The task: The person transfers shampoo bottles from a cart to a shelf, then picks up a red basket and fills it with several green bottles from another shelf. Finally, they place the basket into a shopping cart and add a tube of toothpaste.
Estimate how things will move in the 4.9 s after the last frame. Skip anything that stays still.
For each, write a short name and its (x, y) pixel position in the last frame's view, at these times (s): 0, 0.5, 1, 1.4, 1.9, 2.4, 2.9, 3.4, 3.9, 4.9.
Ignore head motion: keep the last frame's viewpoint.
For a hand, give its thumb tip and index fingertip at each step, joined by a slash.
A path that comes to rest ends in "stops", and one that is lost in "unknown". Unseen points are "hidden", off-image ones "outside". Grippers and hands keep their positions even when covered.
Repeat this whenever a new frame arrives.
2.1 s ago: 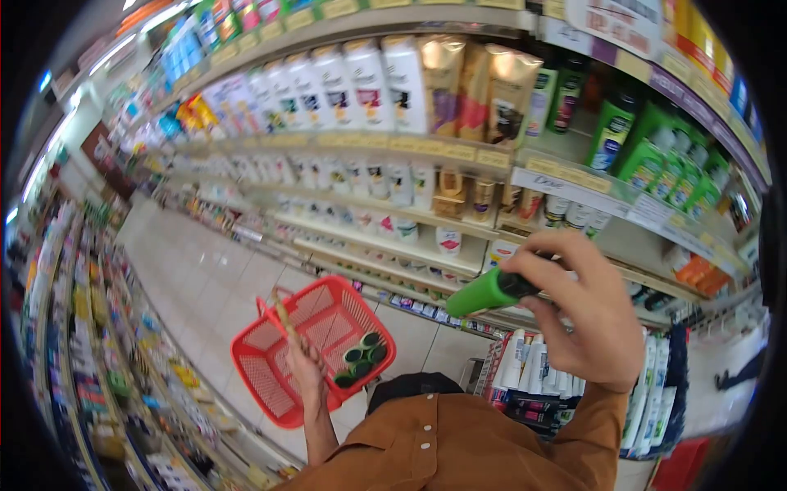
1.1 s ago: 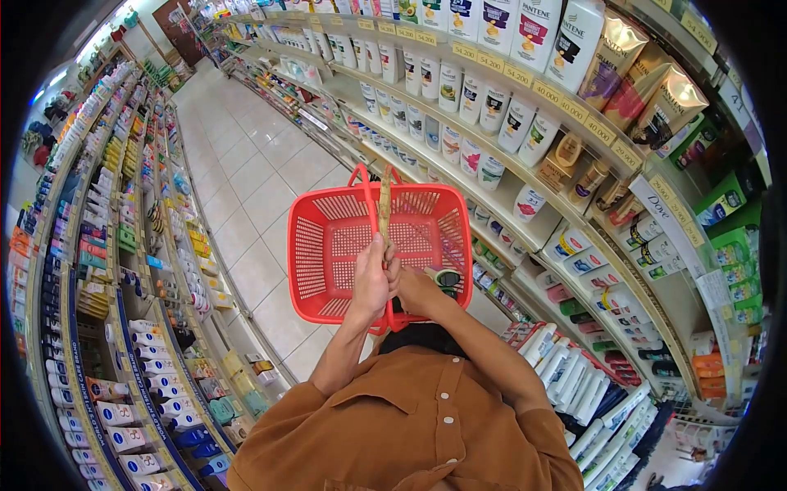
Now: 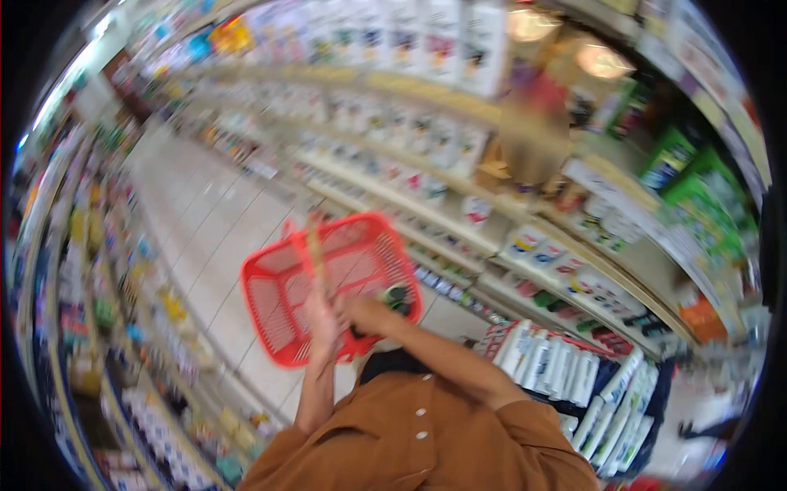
red shopping basket: (331, 290) (333, 308) (305, 325) (296, 332) (291, 334) (296, 312) (316, 289) (334, 287) (335, 281) hidden
pale green bottle with dark cap: (609, 106) (609, 106) (609, 106) (616, 100) (630, 108) (640, 197) (393, 263) (362, 292) hidden hidden
left hand: (314, 276)/(331, 296) (291, 290)/(308, 307) (266, 303)/(283, 315) (246, 316)/(265, 327) (243, 315)/(262, 326) (265, 286)/(280, 305) (292, 269)/(312, 290) (317, 265)/(335, 289) (336, 259)/(351, 283) unknown
right hand: (358, 324)/(351, 318) (436, 281)/(428, 265) (631, 106)/(646, 76) (629, 98)/(645, 66) (641, 118)/(657, 89) (663, 224)/(711, 199) (401, 280)/(388, 239) (364, 301)/(357, 278) (351, 331)/(336, 322) (359, 308)/(354, 293)

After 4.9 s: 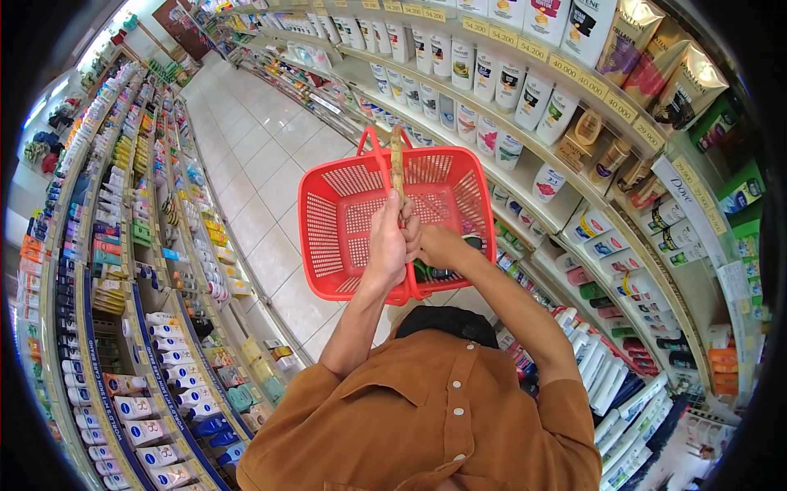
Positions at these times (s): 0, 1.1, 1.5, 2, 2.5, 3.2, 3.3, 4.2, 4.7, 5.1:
red shopping basket: hidden hidden (405, 224) (410, 225) (412, 227) (409, 229) (408, 230) (399, 250) (395, 258) (391, 265)
right hand: (415, 257)/(413, 241) (425, 251)/(409, 240) (425, 267)/(405, 255) (433, 272)/(418, 260) (412, 272)/(403, 258) (387, 286)/(383, 271) (388, 287)/(386, 273) (727, 185)/(731, 173) unknown

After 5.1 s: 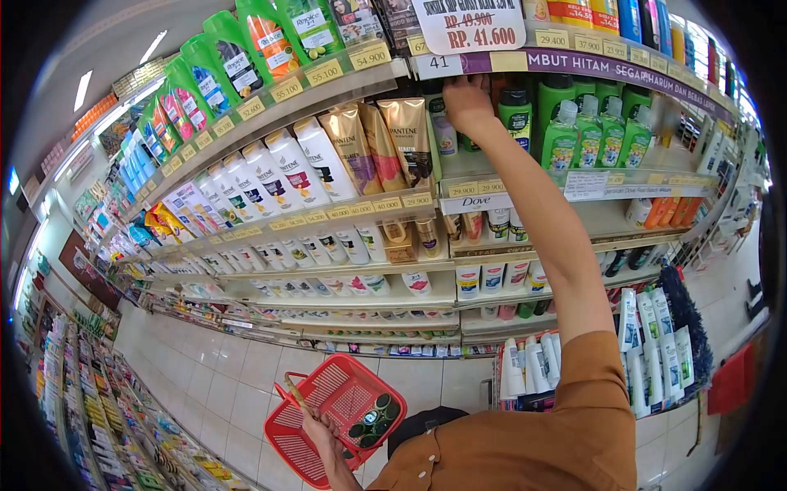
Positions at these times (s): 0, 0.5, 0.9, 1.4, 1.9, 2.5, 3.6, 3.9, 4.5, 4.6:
red shopping basket: (336, 420) (335, 414) (332, 411) (316, 408) (306, 407) (300, 417) (279, 392) (284, 383) (292, 362) (295, 360)
pale green bottle with dark cap: hidden hidden hidden hidden hidden (356, 430) (326, 418) (332, 413) (297, 395) (298, 395)
bright green bottle with black cap: (469, 128) (471, 129) (467, 134) (481, 266) (351, 407) hidden hidden hidden hidden hidden
left hand: (299, 407)/(316, 416) (301, 404)/(318, 414) (304, 400)/(321, 412) (296, 394)/(315, 404) (291, 388)/(311, 396) (309, 385)/(328, 388) (294, 370)/(310, 375) (299, 363)/(317, 368) (293, 342)/(311, 354) (293, 341)/(312, 352)
right hand: (453, 101)/(454, 79) (467, 108)/(457, 95) (471, 137)/(454, 117) (492, 288)/(462, 261) (334, 403)/(319, 395) (355, 424)/(340, 424) (339, 414)/(321, 412) (343, 409)/(325, 403) (346, 366)/(331, 361) (344, 353)/(333, 352)

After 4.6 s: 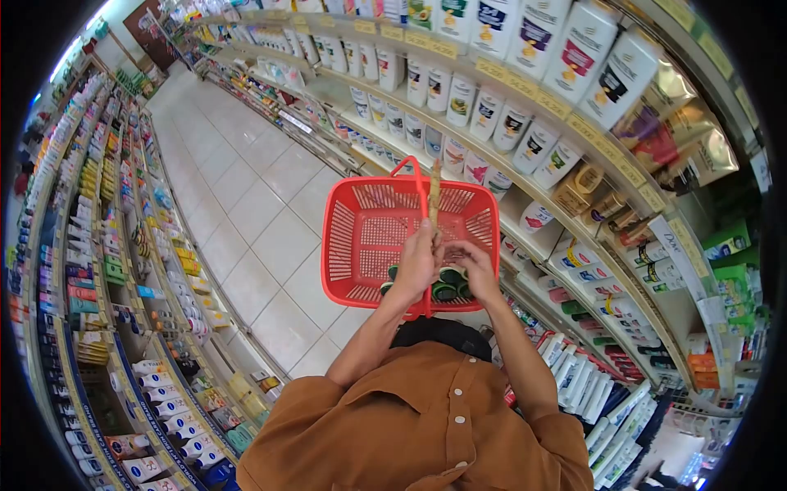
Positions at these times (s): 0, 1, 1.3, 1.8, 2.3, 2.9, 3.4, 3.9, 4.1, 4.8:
red shopping basket: (411, 243) (440, 258) (426, 260) (356, 286) (316, 304) (337, 278) (386, 267) (421, 279) (433, 288) (461, 301)
pale green bottle with dark cap: hidden hidden hidden (715, 177) (717, 185) (719, 194) (746, 272) (548, 364) (499, 366) (432, 377)
left hand: (425, 219)/(439, 245) (441, 234)/(453, 261) (403, 232)/(409, 257) (330, 269)/(346, 281) (315, 304)/(302, 297) (316, 279)/(334, 294) (367, 254)/(378, 272) (417, 282)/(415, 277) (428, 293)/(429, 282) (458, 301)/(452, 315)
right hand: (455, 257)/(442, 247) (451, 238)/(439, 244) (592, 246)/(580, 245) (725, 180)/(734, 170) (714, 149)/(719, 134) (731, 180)/(743, 180) (744, 298)/(759, 310) (538, 394)/(560, 391) (489, 387)/(509, 385) (426, 386)/(437, 387)

